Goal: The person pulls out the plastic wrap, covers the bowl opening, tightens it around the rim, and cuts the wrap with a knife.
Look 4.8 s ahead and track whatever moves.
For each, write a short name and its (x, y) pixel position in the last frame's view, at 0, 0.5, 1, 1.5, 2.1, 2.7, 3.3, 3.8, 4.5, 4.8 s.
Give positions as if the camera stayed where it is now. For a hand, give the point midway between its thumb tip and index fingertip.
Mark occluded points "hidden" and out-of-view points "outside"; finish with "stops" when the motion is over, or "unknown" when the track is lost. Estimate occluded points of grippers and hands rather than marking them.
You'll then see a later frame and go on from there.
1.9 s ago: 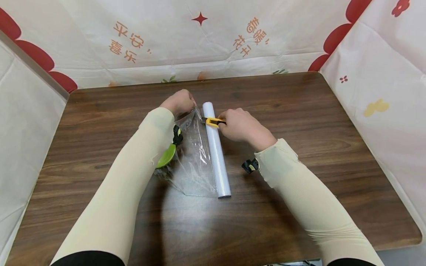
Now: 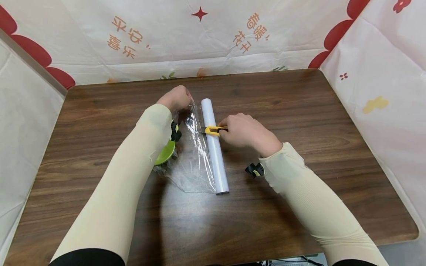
yellow utility knife: (219, 132) (219, 134) (220, 137) (221, 141) (221, 146) (224, 150) (226, 157) (227, 161) (228, 167) (229, 170)
right hand: (225, 130) (226, 133) (228, 136) (228, 141) (228, 145) (231, 150) (234, 158) (234, 161) (235, 167) (236, 170)

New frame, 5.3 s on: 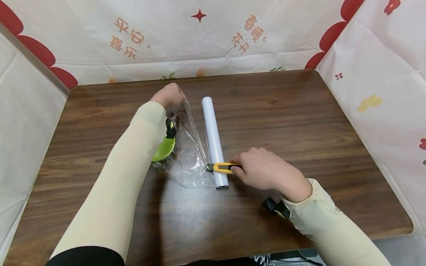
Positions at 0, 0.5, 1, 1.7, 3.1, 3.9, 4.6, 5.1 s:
yellow utility knife: (230, 168) (232, 172) (232, 177) (234, 182) (236, 193) (237, 150) (245, 123) (249, 122)
clear plastic wrap sheet: (186, 149) (185, 149) (185, 149) (184, 147) (179, 143) (182, 145) (178, 143) (177, 145)
left hand: (189, 99) (190, 99) (187, 99) (185, 98) (180, 96) (184, 100) (182, 95) (181, 95)
right hand: (237, 168) (239, 172) (239, 176) (240, 181) (243, 192) (247, 154) (250, 131) (254, 127)

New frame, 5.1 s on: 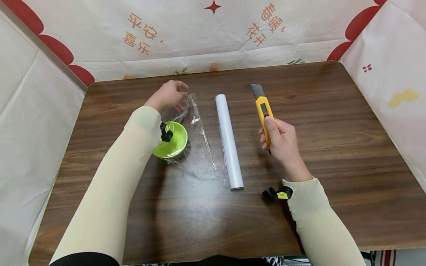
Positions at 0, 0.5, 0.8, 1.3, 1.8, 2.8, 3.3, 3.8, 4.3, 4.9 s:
yellow utility knife: (266, 120) (263, 119) (265, 119) (265, 118) (265, 119) (277, 111) (277, 116) (282, 120) stops
left hand: (194, 91) (190, 90) (181, 87) (163, 96) (162, 112) (168, 121) stops
right hand: (271, 126) (267, 125) (267, 126) (268, 121) (268, 122) (283, 114) (285, 115) (290, 117) stops

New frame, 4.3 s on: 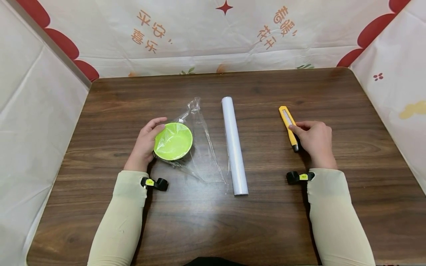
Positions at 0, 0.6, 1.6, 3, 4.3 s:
white plastic wrap roll: (234, 145) (234, 145) (234, 145) (238, 142) (267, 139)
right hand: (300, 125) (300, 124) (284, 120) (244, 133) (272, 131)

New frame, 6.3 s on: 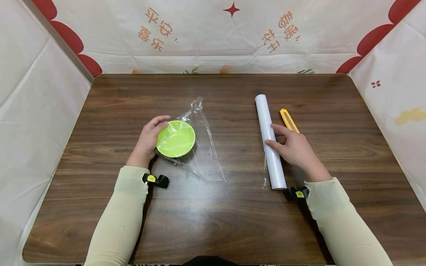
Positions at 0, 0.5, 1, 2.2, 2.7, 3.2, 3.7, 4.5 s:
green bowl: (176, 139) (176, 139) (176, 139) (176, 141) (184, 133) (194, 126) (202, 108) (199, 106)
clear plastic wrap sheet: (196, 143) (196, 143) (196, 143) (186, 146) (188, 139) (198, 132) (201, 112) (200, 107)
left hand: (175, 119) (174, 118) (167, 115) (171, 124) (177, 114) (193, 104) (195, 95) (192, 89)
right hand: (274, 133) (278, 130) (266, 114) (178, 120) (193, 115) (212, 102) (213, 97) (220, 90)

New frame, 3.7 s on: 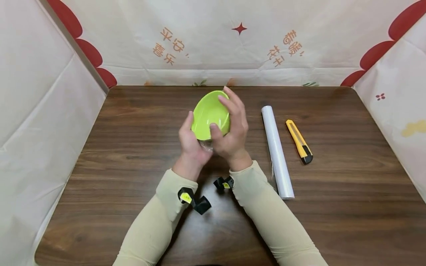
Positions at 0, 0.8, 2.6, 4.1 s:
green bowl: (212, 117) (210, 115) (225, 116) (218, 137)
clear plastic wrap sheet: (211, 121) (210, 116) (225, 116) (218, 137)
right hand: (223, 107) (230, 101) (249, 96) (239, 127)

